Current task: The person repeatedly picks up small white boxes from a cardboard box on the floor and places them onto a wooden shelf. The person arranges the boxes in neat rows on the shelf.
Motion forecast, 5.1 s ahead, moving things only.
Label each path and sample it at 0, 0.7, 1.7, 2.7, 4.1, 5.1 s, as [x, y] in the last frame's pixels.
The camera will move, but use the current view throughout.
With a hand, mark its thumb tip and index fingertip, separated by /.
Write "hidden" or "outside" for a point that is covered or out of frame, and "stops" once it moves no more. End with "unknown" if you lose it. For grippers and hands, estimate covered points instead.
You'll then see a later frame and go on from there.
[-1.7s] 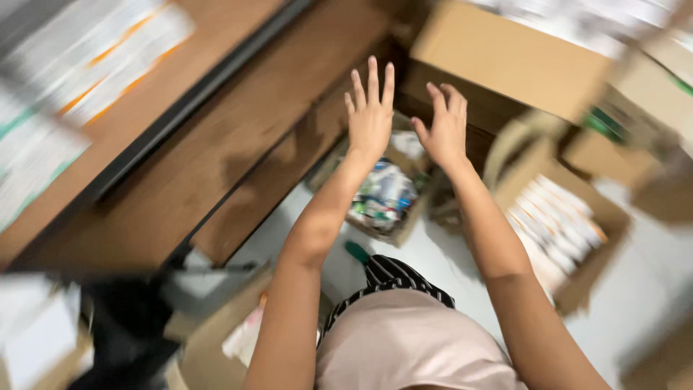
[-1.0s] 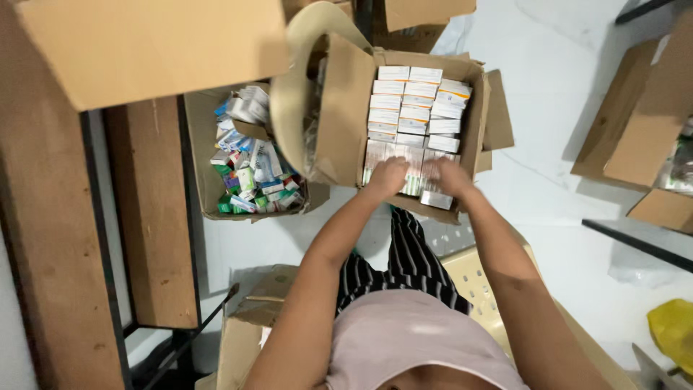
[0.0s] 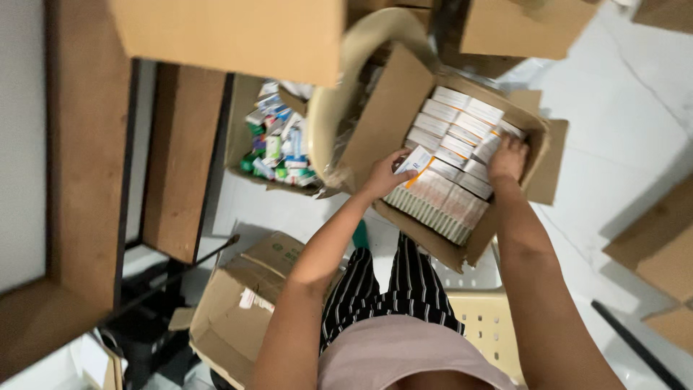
small white box with orange stripe: [415, 164] [304, 190] outside outside outside outside
small white box with orange stripe: [508, 132] [395, 172] outside outside outside outside
left hand: [414, 174]/[409, 151] [325, 181]/[312, 147] outside outside outside outside
right hand: [497, 145]/[504, 124] [405, 157]/[431, 127] outside outside outside outside

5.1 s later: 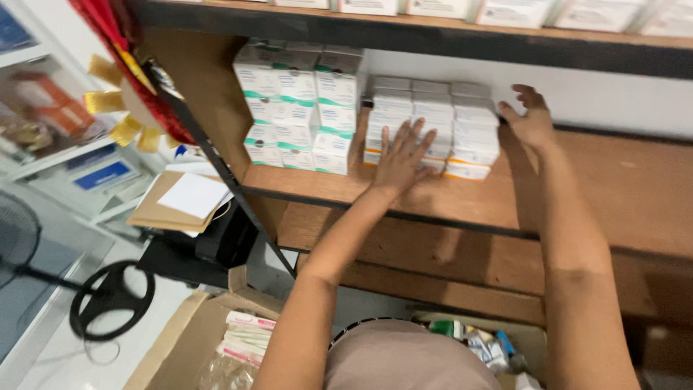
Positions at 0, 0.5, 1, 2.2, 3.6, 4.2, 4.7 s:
small white box with orange stripe: hidden hidden hidden outside outside [406, 260] [359, 193]
small white box with orange stripe: hidden hidden hidden outside outside [466, 319] [400, 197]
left hand: [434, 171]/[435, 130] [487, 248]/[502, 216] outside outside outside [404, 248]/[393, 222] [354, 191]/[353, 172]
right hand: [500, 105]/[515, 88] [508, 237]/[525, 209] outside outside outside [468, 298]/[507, 282] [415, 204]/[412, 186]

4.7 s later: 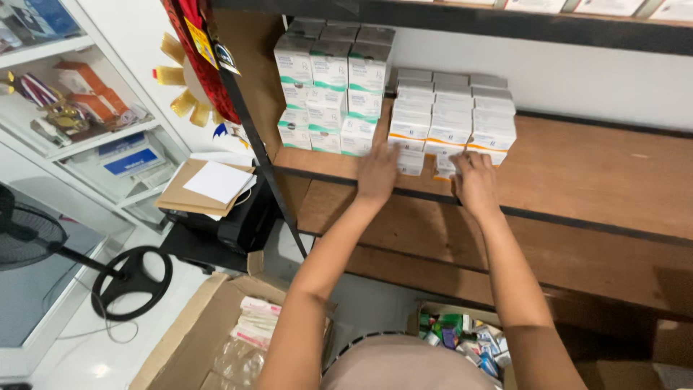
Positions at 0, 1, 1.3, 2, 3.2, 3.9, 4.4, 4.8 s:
small white box with orange stripe: hidden hidden hidden outside outside outside [423, 229] [430, 140]
small white box with orange stripe: hidden hidden hidden outside outside outside [487, 276] [483, 170]
left hand: [395, 166]/[394, 147] [442, 205]/[451, 186] [527, 335]/[553, 310] outside outside outside/[568, 362] [417, 225]/[409, 200] [421, 147]/[407, 127]
right hand: [455, 177]/[453, 159] [471, 228]/[478, 202] [537, 350]/[560, 329] outside outside outside [493, 278]/[515, 265] [493, 175]/[500, 158]

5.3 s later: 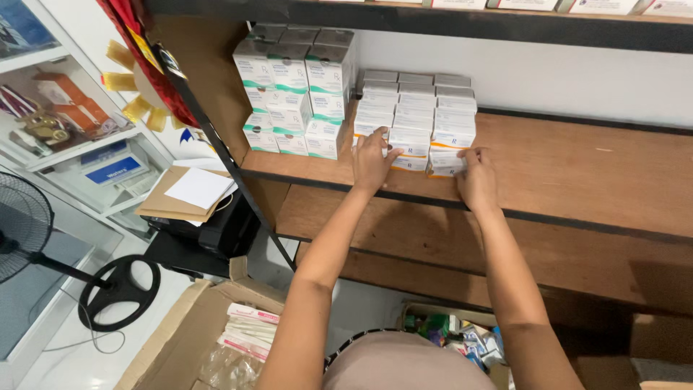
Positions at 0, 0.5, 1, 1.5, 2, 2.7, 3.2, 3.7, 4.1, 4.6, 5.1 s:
small white box with orange stripe: [408, 142] [416, 145] [401, 130] stops
small white box with orange stripe: hidden hidden hidden hidden outside outside outside outside outside [370, 190] [347, 130]
small white box with orange stripe: hidden hidden hidden hidden outside outside outside outside outside [455, 244] [440, 145]
left hand: [402, 150]/[386, 129] [413, 158]/[394, 130] [484, 257]/[481, 222] outside outside outside outside outside outside [365, 203]/[354, 173] [341, 139]/[335, 112]
right hand: [460, 174]/[461, 154] [460, 181]/[472, 160] [513, 289]/[533, 274] outside outside outside outside outside outside [464, 250]/[493, 233] [448, 157]/[468, 136]

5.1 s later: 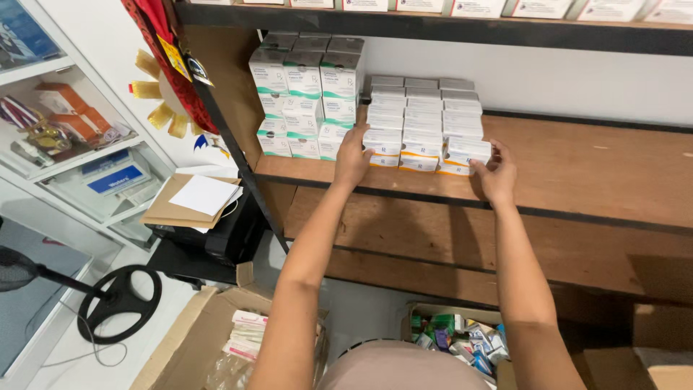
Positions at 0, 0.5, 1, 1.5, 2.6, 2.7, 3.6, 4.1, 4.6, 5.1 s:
small white box with orange stripe: [382, 141] [391, 140] [379, 111] stops
small white box with orange stripe: [469, 151] [470, 147] [463, 118] stops
small white box with orange stripe: hidden hidden hidden hidden outside outside outside outside [379, 214] [353, 149]
small white box with orange stripe: hidden hidden hidden hidden hidden hidden outside outside [448, 258] [409, 156]
left hand: [373, 149]/[368, 124] [382, 148]/[378, 122] [488, 264]/[498, 238] outside outside outside outside outside [369, 225]/[360, 199] [343, 155]/[338, 132]
right hand: [473, 161]/[492, 141] [473, 156]/[496, 138] [541, 277]/[571, 263] outside outside outside outside outside [454, 269]/[472, 251] [415, 163]/[428, 146]

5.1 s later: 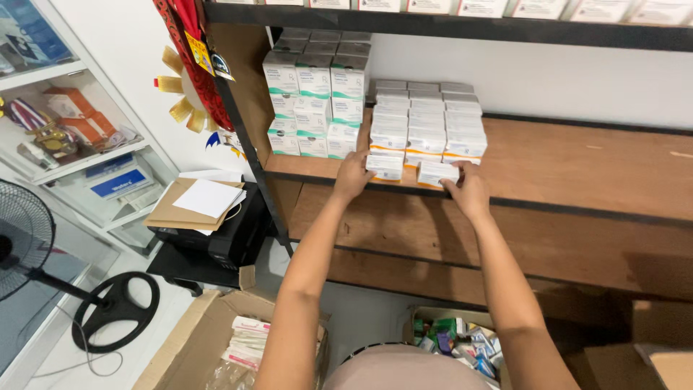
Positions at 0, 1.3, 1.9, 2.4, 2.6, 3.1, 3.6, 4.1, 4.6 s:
small white box with orange stripe: hidden hidden hidden outside outside outside outside [592, 374] [424, 190]
small white box with orange stripe: hidden hidden hidden outside outside outside outside outside [498, 205]
left hand: [375, 173]/[371, 152] [576, 372]/[597, 332] outside outside outside outside outside [584, 381]/[596, 350] [418, 202]/[416, 177]
right hand: [443, 181]/[455, 166] outside outside outside outside outside outside outside [495, 215]/[518, 198]

